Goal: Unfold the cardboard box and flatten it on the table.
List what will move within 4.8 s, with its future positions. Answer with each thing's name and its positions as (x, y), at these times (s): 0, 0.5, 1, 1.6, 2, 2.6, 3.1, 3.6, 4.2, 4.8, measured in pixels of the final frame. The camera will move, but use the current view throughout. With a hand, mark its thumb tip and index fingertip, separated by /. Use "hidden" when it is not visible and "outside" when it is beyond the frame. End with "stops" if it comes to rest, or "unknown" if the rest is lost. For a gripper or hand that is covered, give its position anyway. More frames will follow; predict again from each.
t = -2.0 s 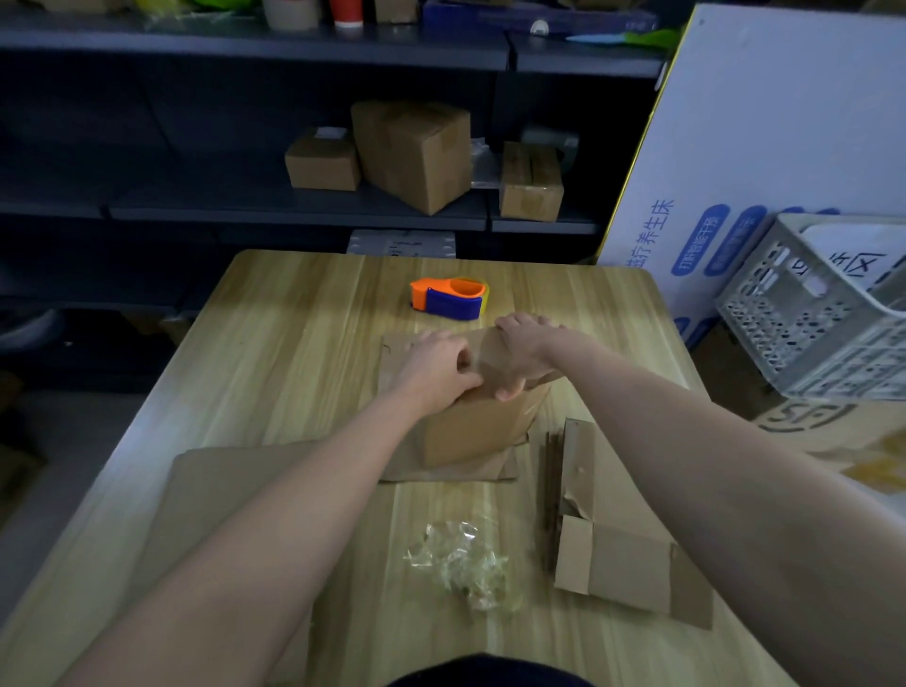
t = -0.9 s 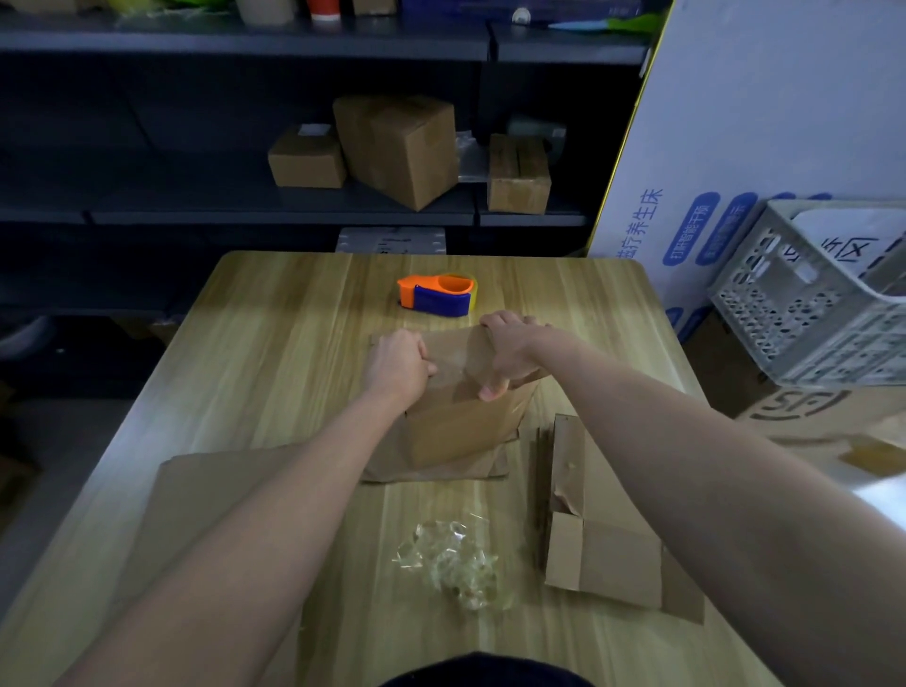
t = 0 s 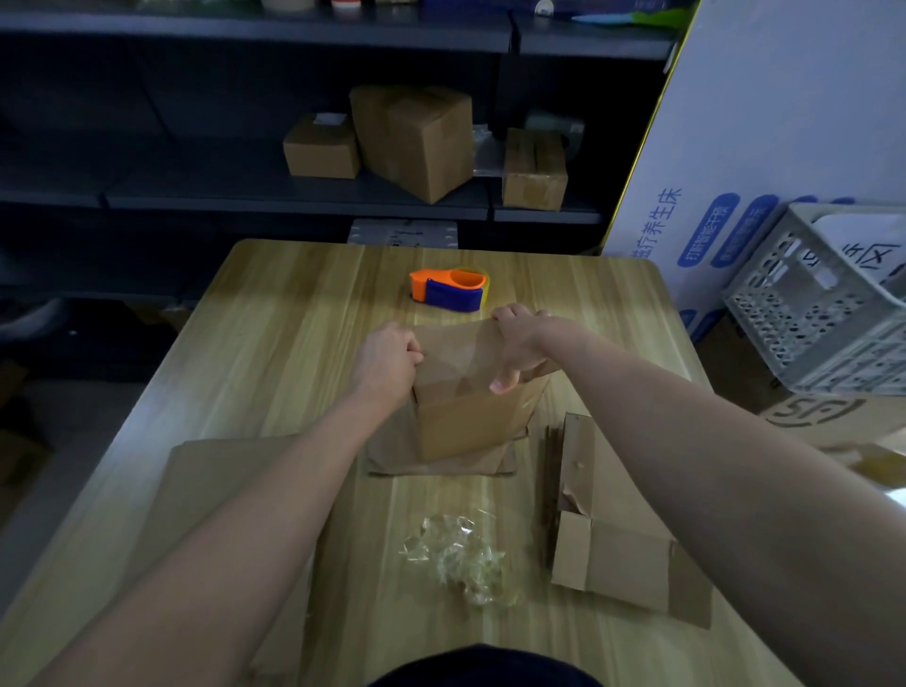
small brown cardboard box: (473, 390) (473, 391) (473, 390) (474, 392) (476, 394) (483, 389) (444, 337) (460, 376) (453, 385) (449, 388)
strip of clear tape: hidden hidden hidden hidden hidden hidden (414, 298) (459, 354) (415, 339) (408, 337)
left hand: (415, 351)/(415, 359) (408, 358)/(421, 353) (431, 358)/(432, 348) (426, 363)/(435, 369) (457, 366)/(459, 371) (392, 344)/(382, 336) (381, 279)/(371, 299) (457, 349)/(465, 346) (405, 340)/(406, 362) (409, 348)/(403, 353)
right hand: (492, 391)/(495, 308) (495, 392)/(496, 310) (493, 393)/(498, 310) (497, 397)/(501, 311) (496, 398)/(504, 314) (436, 411)/(424, 294) (455, 356)/(480, 252) (470, 397)/(488, 304) (487, 420)/(491, 333) (452, 409)/(465, 322)

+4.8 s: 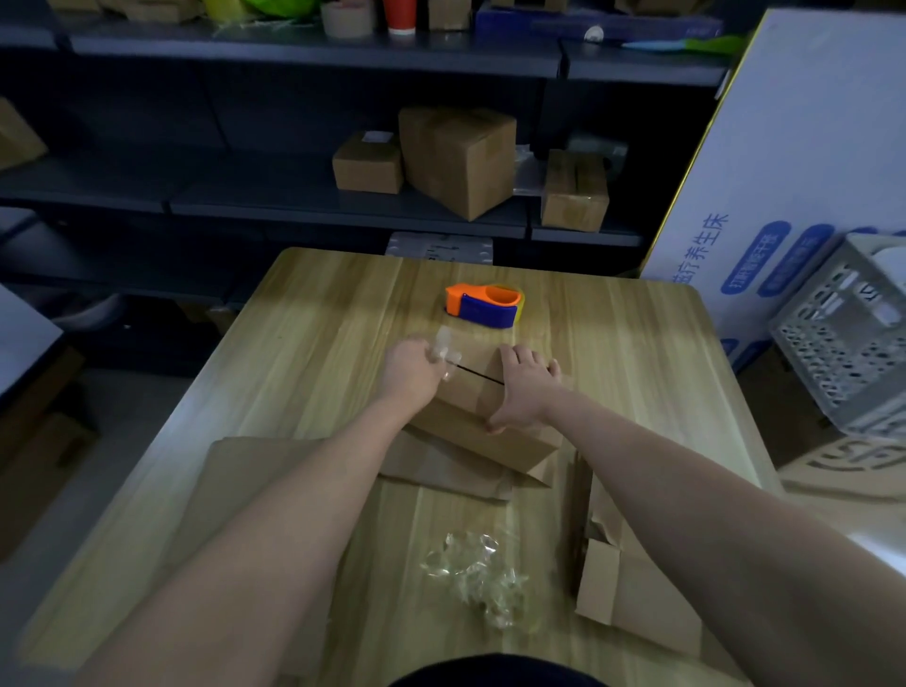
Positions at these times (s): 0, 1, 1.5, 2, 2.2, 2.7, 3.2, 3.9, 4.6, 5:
small brown cardboard box: (481, 405) (508, 366) (537, 371) (523, 409) (514, 412) (506, 403) (486, 409) (461, 416) (470, 423) (460, 407)
strip of clear tape: (443, 351) (358, 343) (459, 444) (506, 575) (503, 580) (485, 562) (484, 571) hidden hidden hidden
left hand: (444, 363)/(438, 367) (301, 365)/(306, 354) (462, 453)/(465, 447) (509, 575)/(491, 537) (500, 564)/(496, 582) (498, 583)/(462, 556) (502, 592)/(432, 587) (419, 387)/(395, 367) (422, 398)/(419, 376) (436, 378)/(383, 340)
right hand: (483, 426)/(501, 339) (536, 414)/(558, 315) (555, 420)/(590, 323) (548, 458)/(570, 357) (540, 461)/(559, 357) (533, 451)/(554, 343) (516, 459)/(534, 349) (468, 446)/(485, 349) (503, 407)/(517, 375) (483, 354)/(523, 341)

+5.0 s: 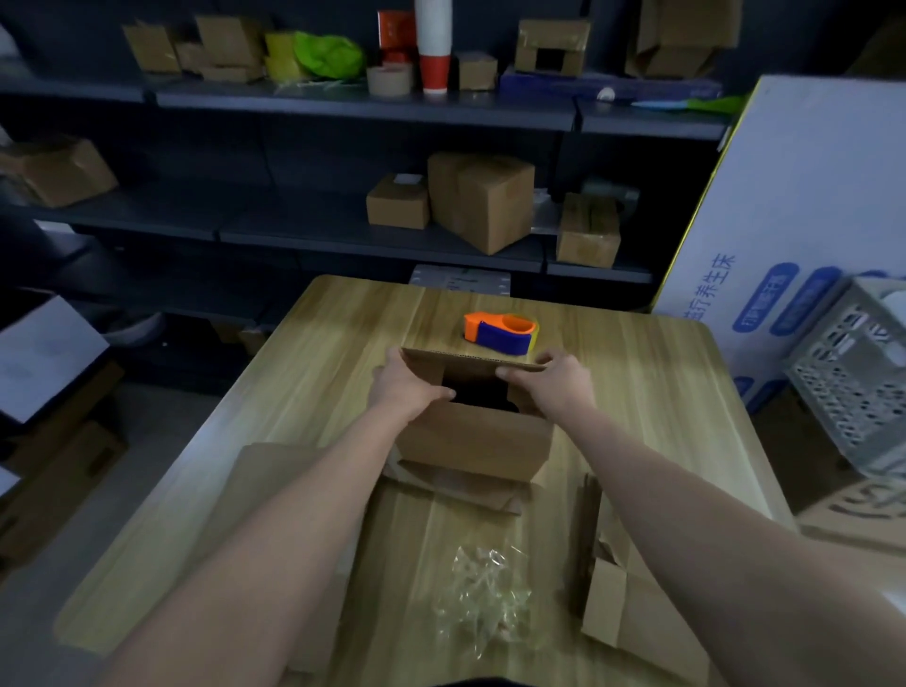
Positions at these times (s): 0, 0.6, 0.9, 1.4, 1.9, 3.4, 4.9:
small brown cardboard box: (474, 418) (463, 400) (462, 395) (442, 357) (406, 357) (332, 356) (388, 340)
left hand: (453, 389)/(407, 354) (428, 366)/(393, 367) (413, 360)/(397, 383) (383, 329)/(387, 350) (318, 325)/(341, 334) (298, 353)/(283, 339) (354, 335)/(347, 336)
right hand: (497, 368)/(535, 361) (494, 332)/(520, 337) (492, 326)/(517, 335) (463, 355)/(514, 322) (463, 357)/(458, 358) (363, 359)/(396, 355) (423, 342)/(443, 343)

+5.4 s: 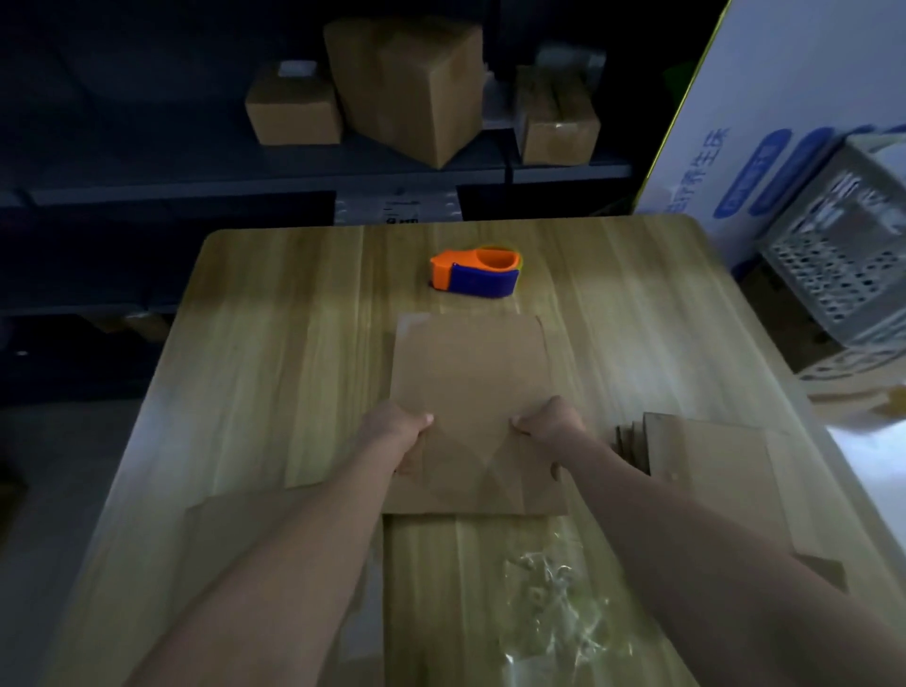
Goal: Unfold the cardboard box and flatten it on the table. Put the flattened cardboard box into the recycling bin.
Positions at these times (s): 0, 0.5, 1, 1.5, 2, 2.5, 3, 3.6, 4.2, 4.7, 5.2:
small brown cardboard box: (471, 415) (492, 401) (433, 420) outside outside outside outside outside outside outside outside
stack of large flattened cardboard: (262, 552) (262, 552) (262, 552) (262, 552) (264, 664) (243, 656) (456, 571) outside outside outside outside
left hand: (432, 414)/(410, 417) (441, 385)/(411, 397) (366, 397)/(338, 398) outside outside outside outside/(22, 601) (904, 514)/(870, 511) outside outside outside
right hand: (509, 417)/(544, 413) (524, 387)/(540, 397) (479, 365)/(489, 365) (346, 596)/(365, 579) (302, 624)/(344, 595) (280, 603)/(317, 580) (510, 529)/(545, 493) outside outside outside outside

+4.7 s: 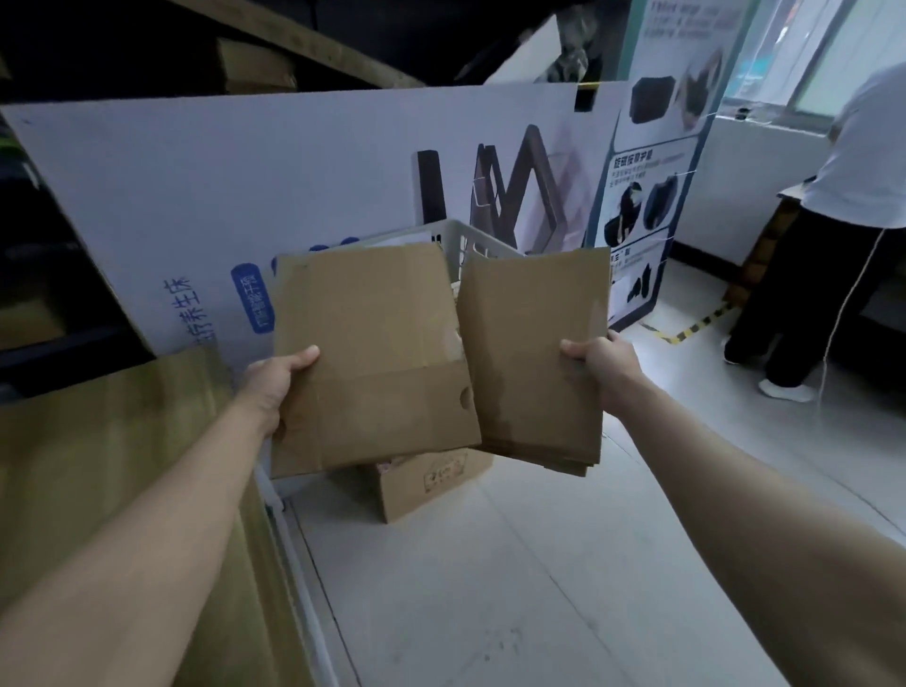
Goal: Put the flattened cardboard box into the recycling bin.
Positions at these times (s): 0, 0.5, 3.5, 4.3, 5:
small brown cardboard box: (371, 357) (426, 283) (437, 290) (438, 309) (438, 309)
stack of large flattened cardboard: (535, 358) (549, 266) (432, 196) (430, 218) (412, 271)
left hand: (320, 350)/(315, 359) (374, 288)/(363, 292) (436, 295)/(414, 310) (405, 217)/(384, 226) (378, 271)/(364, 291)
right hand: (560, 343)/(574, 332) (571, 251)/(577, 244) (433, 197)/(418, 184) (422, 211)/(403, 206) (428, 254)/(430, 262)

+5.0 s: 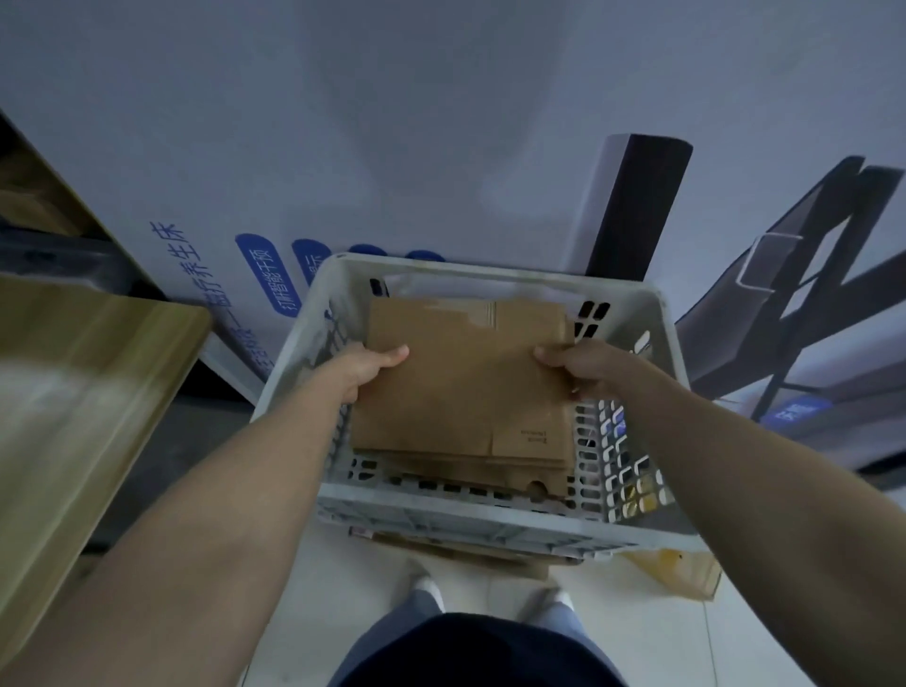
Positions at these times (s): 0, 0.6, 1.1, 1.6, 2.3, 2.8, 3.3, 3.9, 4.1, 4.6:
stack of large flattened cardboard: (464, 382) (474, 411) (473, 410) (452, 412) (452, 412) hidden hidden hidden hidden hidden
left hand: (413, 347)/(392, 353) (430, 385)/(412, 378) (431, 387)/(406, 381) (429, 286)/(420, 274) outside unknown
right hand: (530, 355)/(539, 359) (527, 395)/(538, 403) (540, 393)/(545, 389) (503, 278)/(509, 269) outside unknown

